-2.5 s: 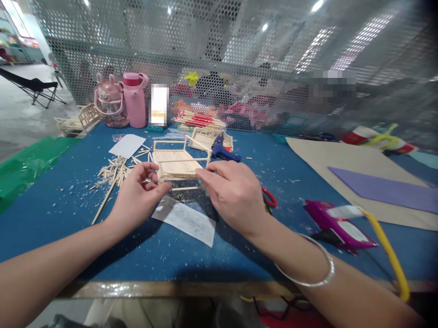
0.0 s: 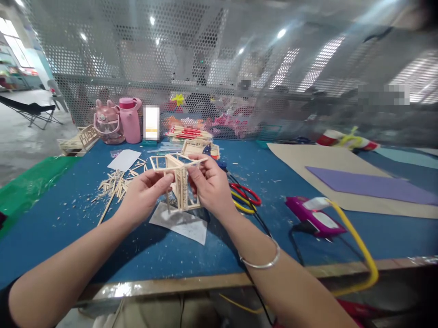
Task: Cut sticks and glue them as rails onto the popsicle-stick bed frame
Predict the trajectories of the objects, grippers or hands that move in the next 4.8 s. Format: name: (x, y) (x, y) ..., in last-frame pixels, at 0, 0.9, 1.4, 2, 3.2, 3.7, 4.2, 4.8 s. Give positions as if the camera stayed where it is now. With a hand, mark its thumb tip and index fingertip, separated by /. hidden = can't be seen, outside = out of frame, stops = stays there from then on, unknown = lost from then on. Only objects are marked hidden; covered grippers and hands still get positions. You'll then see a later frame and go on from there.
popsicle-stick bed frame: (180, 181) (178, 182) (181, 180) (180, 180) (180, 182) (191, 169) (187, 167) (173, 168)
left hand: (176, 174)/(178, 175) (180, 181)/(177, 181) (185, 193)/(181, 194) (183, 189)/(180, 190) (179, 183)/(179, 184) (168, 179)/(172, 177) (193, 191)/(181, 176) (160, 189)/(152, 166)
right hand: (187, 163)/(188, 158) (187, 166)/(187, 160) (190, 163)/(190, 158) (190, 163)/(191, 159) (189, 165)/(190, 160) (214, 153)/(214, 153) (215, 155)/(214, 158) (197, 199)/(200, 188)

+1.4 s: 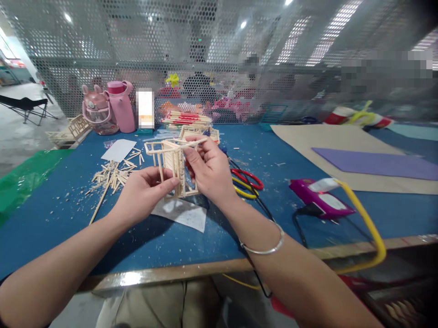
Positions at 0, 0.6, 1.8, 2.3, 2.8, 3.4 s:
popsicle-stick bed frame: (175, 167) (175, 166) (174, 169) (187, 154) (182, 152) (169, 156)
left hand: (181, 179)/(176, 181) (178, 175)/(175, 178) (173, 169)/(173, 171) (160, 165)/(166, 163) (189, 178)/(176, 163) (156, 178)/(147, 155)
right hand: (183, 146)/(185, 142) (184, 146)/(185, 142) (182, 148)/(184, 143) (211, 134)/(211, 134) (212, 136)/(212, 140) (196, 186)/(198, 175)

